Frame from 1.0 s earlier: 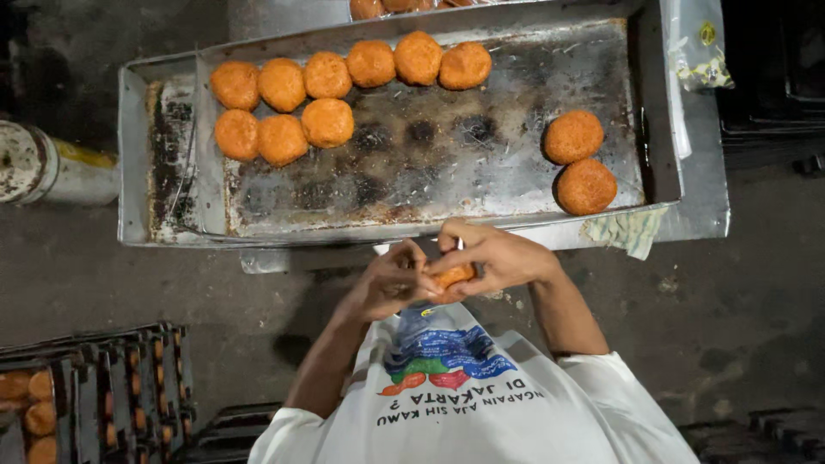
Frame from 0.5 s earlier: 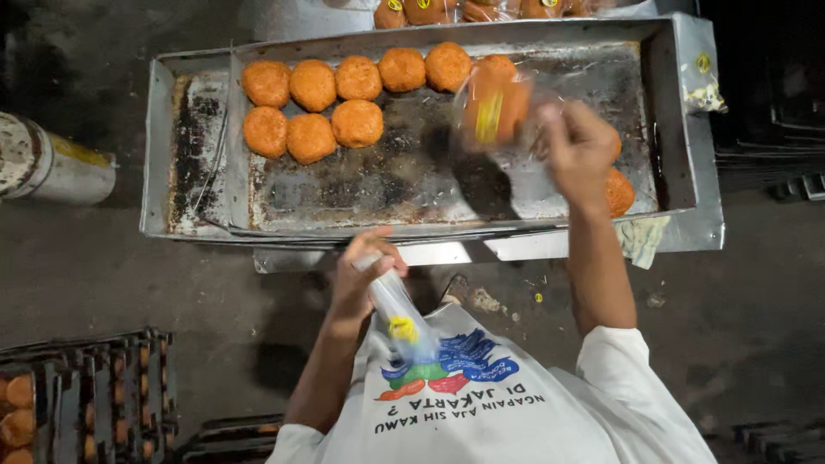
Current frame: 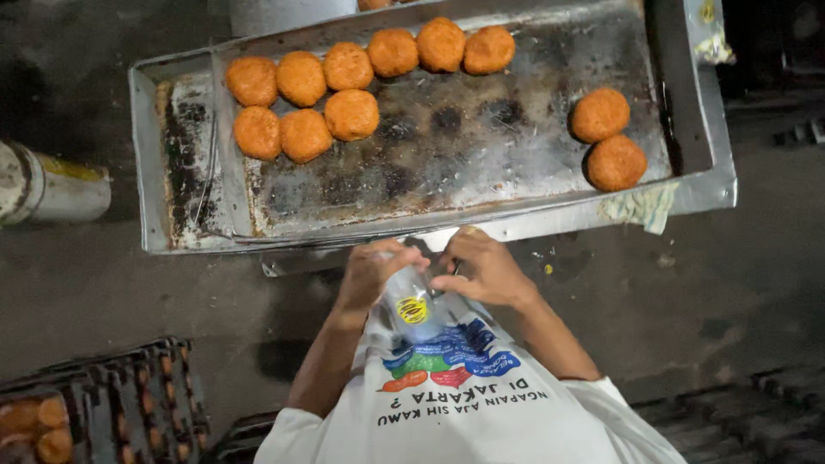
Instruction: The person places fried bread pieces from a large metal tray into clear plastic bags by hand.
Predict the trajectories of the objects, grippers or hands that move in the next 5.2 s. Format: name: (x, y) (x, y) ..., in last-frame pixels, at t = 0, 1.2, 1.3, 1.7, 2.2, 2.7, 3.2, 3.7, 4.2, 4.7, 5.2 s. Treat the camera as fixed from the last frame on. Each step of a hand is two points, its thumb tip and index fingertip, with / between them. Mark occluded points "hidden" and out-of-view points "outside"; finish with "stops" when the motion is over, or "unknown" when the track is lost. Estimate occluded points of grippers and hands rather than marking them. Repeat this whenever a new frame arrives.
round fried bread: (599, 115) (495, 144) (457, 178) (444, 264) (469, 160) hidden hidden hidden hidden hidden hidden
round fried bread: (616, 162) (616, 162) (616, 162) (616, 162) (616, 162) (616, 162) (616, 162) (551, 166) (482, 196) (431, 244) hidden
bunch of clear plastic bags: (410, 300) (415, 292) (398, 292) (401, 293) (395, 291) (402, 297) (398, 304) (396, 286) (385, 292) (380, 305) (395, 313)
clear plastic bag with yellow sticker: hidden (439, 284) (441, 287) (438, 299) (471, 156) hidden hidden hidden hidden hidden hidden
clear plastic bag with yellow sticker: hidden hidden hidden hidden hidden hidden (437, 290) (412, 284) (408, 297) (408, 306) hidden
left hand: (413, 253)/(416, 256) (432, 274)/(435, 264) (429, 275)/(431, 266) (431, 288)/(435, 276) (390, 247)/(385, 223) (403, 250)/(392, 251) (393, 246)/(395, 250) (420, 266)/(417, 256) (407, 274)/(406, 263) (401, 281)/(401, 269) (383, 255)/(396, 254)
right hand: (435, 281)/(446, 265) (499, 176)/(519, 133) (478, 210)/(490, 158) (467, 284)/(436, 262) (480, 156)/(471, 151) (414, 278)/(421, 276) (437, 229)/(443, 250) (552, 175)/(584, 148) (455, 246)/(454, 212) (424, 297)/(415, 276) (462, 182)/(464, 172)

